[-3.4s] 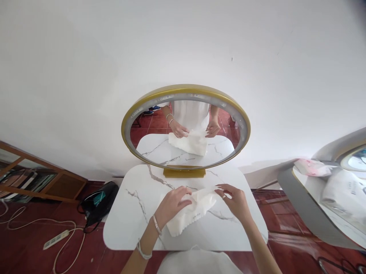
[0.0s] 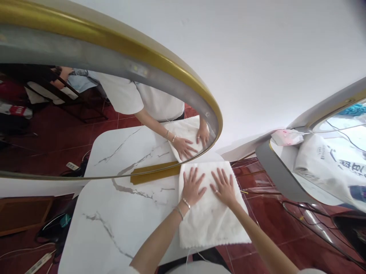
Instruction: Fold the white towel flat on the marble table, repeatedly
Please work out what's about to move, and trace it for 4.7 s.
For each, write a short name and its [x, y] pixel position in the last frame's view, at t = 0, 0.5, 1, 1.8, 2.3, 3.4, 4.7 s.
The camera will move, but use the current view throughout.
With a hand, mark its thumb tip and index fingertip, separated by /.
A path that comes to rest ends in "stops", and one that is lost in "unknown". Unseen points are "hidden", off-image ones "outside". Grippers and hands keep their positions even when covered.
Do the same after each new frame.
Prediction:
white towel: [212, 205] [209, 204] [210, 188] [212, 211] [197, 207] [128, 207] [139, 214]
left hand: [206, 187]/[206, 174] [196, 188]/[198, 177] [203, 183]/[208, 177] [190, 183]/[191, 183] [184, 184]/[182, 173] [117, 183]/[112, 175] [131, 201]/[125, 190]
right hand: [213, 184]/[213, 172] [214, 188]/[213, 176] [220, 176]/[217, 167] [219, 213]/[224, 199] [201, 193]/[204, 181] [130, 192]/[132, 179] [139, 203]/[136, 193]

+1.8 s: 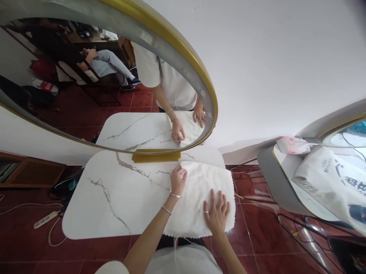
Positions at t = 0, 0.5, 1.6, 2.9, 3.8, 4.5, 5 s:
white towel: [200, 199] [187, 194] [126, 181] [134, 189] [159, 195] [168, 219] [169, 220]
left hand: [185, 171]/[186, 171] [179, 171]/[179, 161] [119, 159]/[116, 152] [129, 177]/[126, 167] [151, 183]/[148, 173] [151, 195]/[143, 188] [143, 193]/[144, 190]
right hand: [206, 203]/[214, 191] [193, 182]/[199, 172] [130, 169]/[133, 158] [136, 180]/[134, 171] [161, 183]/[156, 176] [178, 215]/[172, 206] [177, 201]/[173, 190]

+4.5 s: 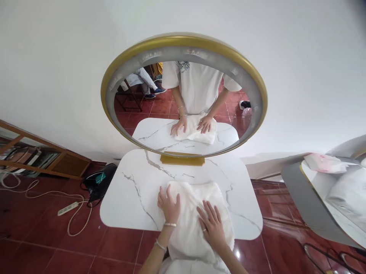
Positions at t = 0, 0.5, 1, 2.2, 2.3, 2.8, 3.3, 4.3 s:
white towel: [193, 221] [195, 221] [195, 230] [162, 170] [156, 137] [169, 106] [149, 120] [211, 132]
left hand: [176, 194]/[169, 187] [170, 192]/[170, 189] [175, 198]/[177, 206] [87, 145]/[94, 146] [56, 93]/[62, 97] [116, 95]/[109, 77] [114, 124]/[116, 119] [233, 122]/[246, 118]
right hand: [202, 219]/[197, 208] [203, 203]/[200, 192] [184, 204]/[181, 199] [231, 139]/[243, 138] [236, 51]/[257, 49] [125, 74]/[134, 58] [104, 112]/[103, 113] [226, 137]/[234, 131]

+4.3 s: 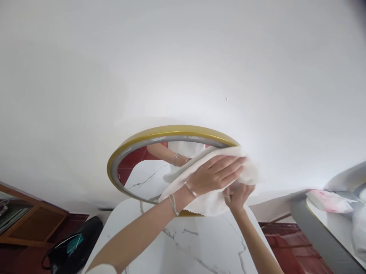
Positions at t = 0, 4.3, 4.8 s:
white towel: [210, 181] [167, 192] [135, 179]
left hand: [230, 175]/[240, 171] [145, 203]/[139, 199] [125, 186]/[127, 187]

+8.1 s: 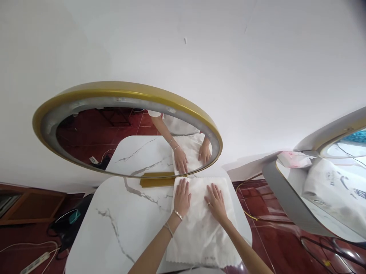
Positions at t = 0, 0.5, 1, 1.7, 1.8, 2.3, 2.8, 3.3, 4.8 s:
white towel: [203, 222] [201, 203] [210, 198] [214, 223] [214, 209] [216, 222] [199, 224] [188, 226] [124, 207]
left hand: [190, 193]/[190, 182] [194, 175]/[191, 171] [210, 180]/[210, 169] [212, 230]/[211, 209] [210, 212]/[209, 195] [214, 242]/[212, 217] [193, 250]/[194, 224] [173, 194]/[176, 194] [118, 186]/[118, 178]
right hand: [207, 196]/[207, 186] [197, 180]/[195, 173] [212, 175]/[213, 167] [222, 208]/[221, 194] [219, 193]/[218, 182] [219, 224]/[222, 207] [197, 240]/[200, 221] [196, 202]/[205, 194] [121, 191]/[123, 181]

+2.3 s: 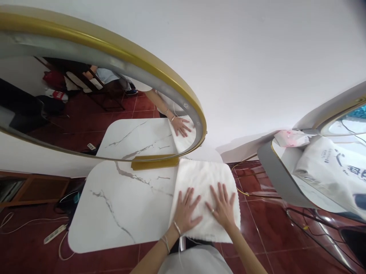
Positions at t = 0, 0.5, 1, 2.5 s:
white towel: [205, 199] [188, 201] [178, 203] [117, 189]
left hand: [201, 216]/[201, 196] [182, 223]/[184, 202] [164, 176]/[168, 176] [110, 171]/[109, 163]
right hand: [207, 201]/[211, 186] [187, 214]/[189, 199] [186, 182]/[195, 175] [113, 175]/[114, 165]

